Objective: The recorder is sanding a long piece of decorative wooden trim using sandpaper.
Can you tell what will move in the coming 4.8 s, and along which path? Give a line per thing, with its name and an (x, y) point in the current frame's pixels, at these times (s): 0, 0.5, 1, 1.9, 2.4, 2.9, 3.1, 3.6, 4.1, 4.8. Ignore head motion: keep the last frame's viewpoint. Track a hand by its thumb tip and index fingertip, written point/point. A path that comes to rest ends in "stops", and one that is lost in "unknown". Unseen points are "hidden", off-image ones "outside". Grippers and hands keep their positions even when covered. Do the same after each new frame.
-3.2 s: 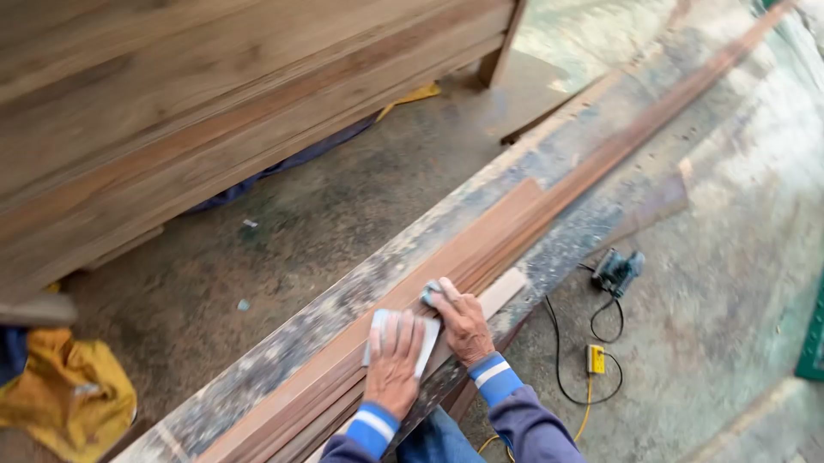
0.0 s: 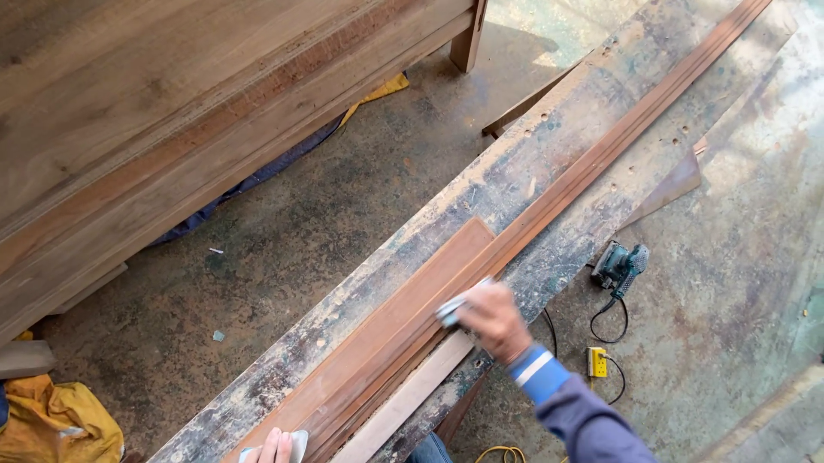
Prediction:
small folded blue sandpaper: (453, 310) (421, 343) (461, 300) (391, 365) (341, 415) (291, 460) (321, 427) outside outside (270, 461)
pale sandpaper sheet: hidden hidden (278, 450) outside outside outside outside outside outside outside
right hand: (458, 314)/(452, 312) (435, 334)/(430, 334) (467, 300)/(458, 299) (405, 367)/(396, 364) (356, 420)/(353, 418) (306, 462)/outside (318, 426)/(316, 423) outside outside outside

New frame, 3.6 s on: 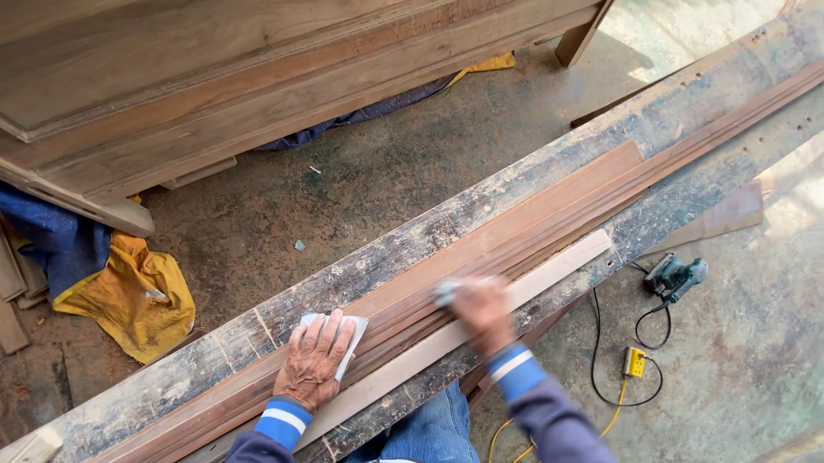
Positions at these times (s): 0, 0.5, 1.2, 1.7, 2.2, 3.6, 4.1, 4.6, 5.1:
small folded blue sandpaper: (447, 293) (375, 330) (437, 285) (423, 291) (364, 346) (360, 358) (420, 322) (427, 318) (412, 335)
pale sandpaper sheet: (333, 340) (213, 367) stops
left hand: (349, 354)/(350, 320) (249, 375)/(232, 343) (246, 373)/(232, 340) (249, 371)/(234, 340) (247, 373)/(229, 343) (253, 372)/(233, 343) (252, 375)/(234, 345) (249, 377)/(234, 346) (245, 378)/(233, 347)
right hand: (453, 298)/(448, 296) (387, 339)/(375, 333) (444, 296)/(435, 284) (437, 299)/(427, 292) (393, 350)/(376, 342) (380, 358)/(357, 348) (447, 319)/(421, 313) (455, 323)/(432, 310) (441, 335)/(422, 327)

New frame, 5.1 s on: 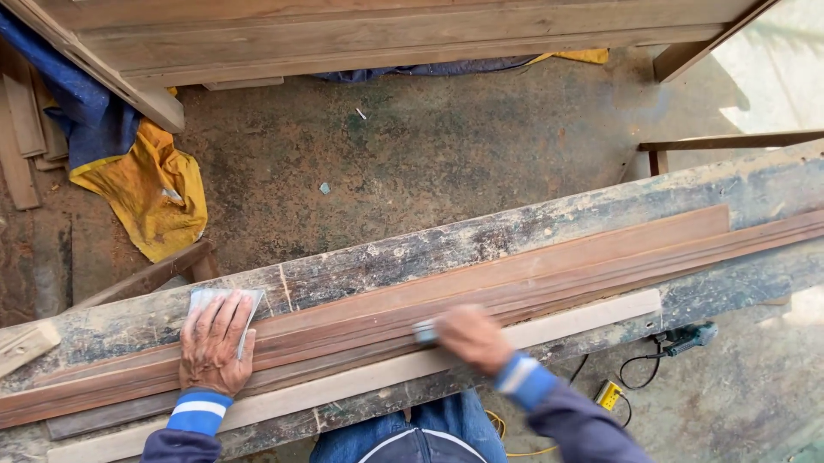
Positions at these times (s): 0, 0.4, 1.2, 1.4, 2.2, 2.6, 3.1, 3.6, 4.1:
small folded blue sandpaper: (426, 332) (401, 335) (491, 302) (487, 308) (413, 327) (412, 323) (299, 347) (226, 364) (174, 375)
pale sandpaper sheet: (224, 315) (225, 313) (224, 313) (227, 313) (227, 313) (112, 326) (90, 330) (93, 330) (79, 327)
left hand: (252, 329)/(247, 296) (254, 328)/(250, 295) (252, 329)/(247, 296) (253, 331)/(246, 298) (256, 328)/(247, 297) (171, 333)/(152, 305) (129, 333)/(98, 308) (132, 332)/(95, 309) (115, 326)/(80, 301)
right hand: (455, 341)/(439, 328) (430, 346)/(411, 337) (518, 311)/(499, 294) (512, 316)/(493, 300) (443, 334)/(419, 318) (437, 332)/(411, 318) (336, 351)/(305, 339) (263, 366)/(233, 358) (210, 377)/(185, 367)

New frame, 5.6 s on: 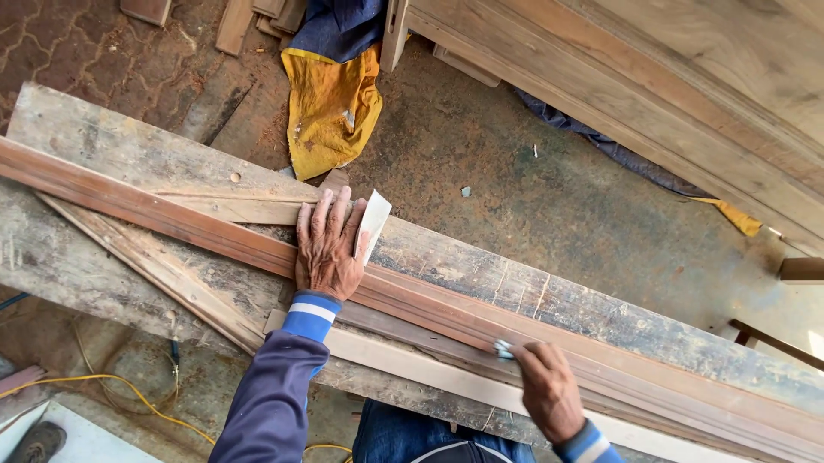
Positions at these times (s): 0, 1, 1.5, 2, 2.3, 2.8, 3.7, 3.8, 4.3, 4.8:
small folded blue sandpaper: (505, 349) (382, 301) (399, 312) (490, 338) (496, 343) (365, 295) (553, 344) (659, 378) (716, 405) (787, 443)
pale sandpaper sheet: (364, 225) (363, 226) (364, 224) (364, 226) (365, 226) (359, 223) (373, 225) (423, 247) (628, 330) (526, 285)
left hand: (367, 232)/(360, 199) (365, 233)/(360, 203) (366, 233)/(361, 203) (365, 234)/(360, 203) (368, 236)/(359, 206) (359, 230)/(351, 201) (384, 246)/(378, 218) (426, 278)/(435, 245) (622, 359)/(647, 330) (524, 314)/(536, 287)
right hand: (521, 361)/(512, 347) (404, 322)/(391, 300) (416, 338)/(408, 314) (513, 359)/(502, 338) (521, 371)/(513, 345) (384, 312)/(378, 299) (554, 359)/(561, 350) (654, 388)/(666, 383) (717, 415)/(720, 409) (791, 447)/(784, 448)

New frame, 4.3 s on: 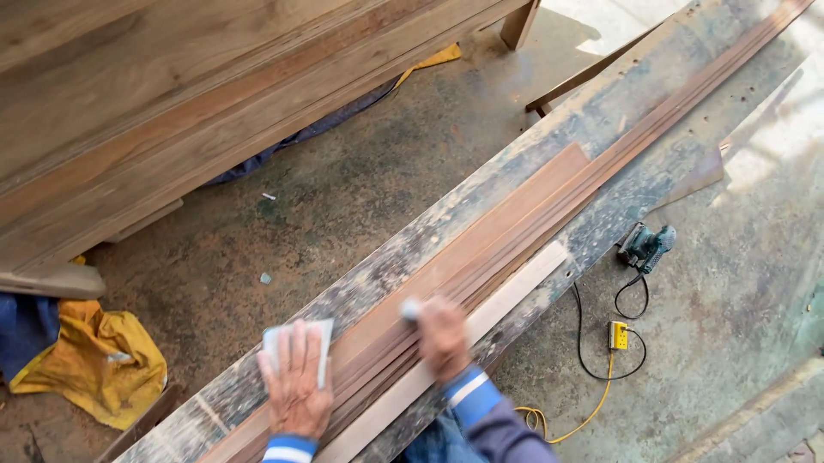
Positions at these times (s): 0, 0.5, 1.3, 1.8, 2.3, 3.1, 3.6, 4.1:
small folded blue sandpaper: (411, 310) (479, 269) (474, 289) (453, 312) (432, 328) (515, 239) (565, 216) (544, 236)
pale sandpaper sheet: (297, 349) (276, 358) (278, 364) (298, 354) (304, 353) (309, 355) hidden hidden
left hand: (327, 364)/(310, 330) (305, 373)/(292, 344) (304, 380)/(293, 352) (322, 369)/(311, 336) (328, 365)/(316, 333) (332, 371)/(324, 343) unknown
right hand: (419, 316)/(418, 307) (481, 270)/(484, 272) (492, 280)/(489, 277) (477, 307)/(469, 301) (456, 321)/(450, 315) (525, 250)/(517, 242) (563, 220)/(562, 218) (547, 238)/(547, 231)

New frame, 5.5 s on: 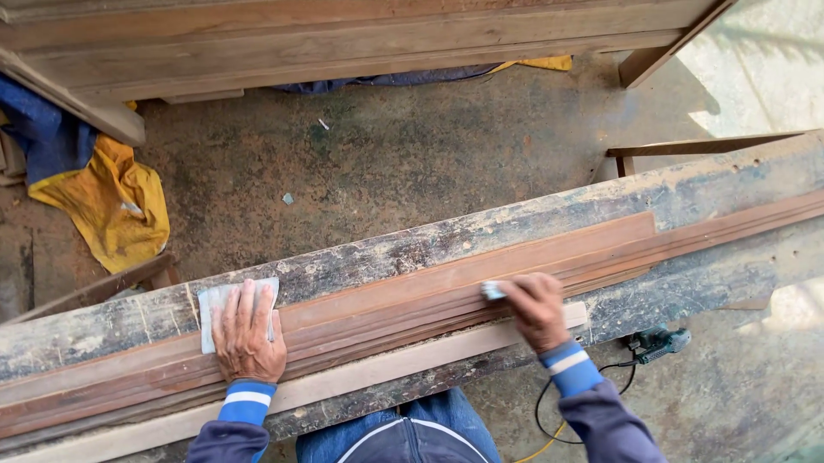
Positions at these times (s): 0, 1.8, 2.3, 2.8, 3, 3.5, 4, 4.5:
small folded blue sandpaper: (493, 291) (553, 276) (603, 262) (530, 290) (539, 285) (539, 290) (449, 315) (347, 342)
pale sandpaper sheet: (238, 310) (226, 297) (222, 295) (218, 294) (228, 303) (237, 311) (241, 311) (228, 312)
left hand: (275, 314)/(268, 287) (242, 293)/(237, 274) unknown
right hand: (494, 302)/(486, 290) (568, 279)/(564, 268) (609, 267)/(604, 262) (539, 297)/(535, 286) (547, 297)/(541, 282) (545, 299)/(530, 288) (473, 324)/(460, 311) (379, 347)/(354, 334)

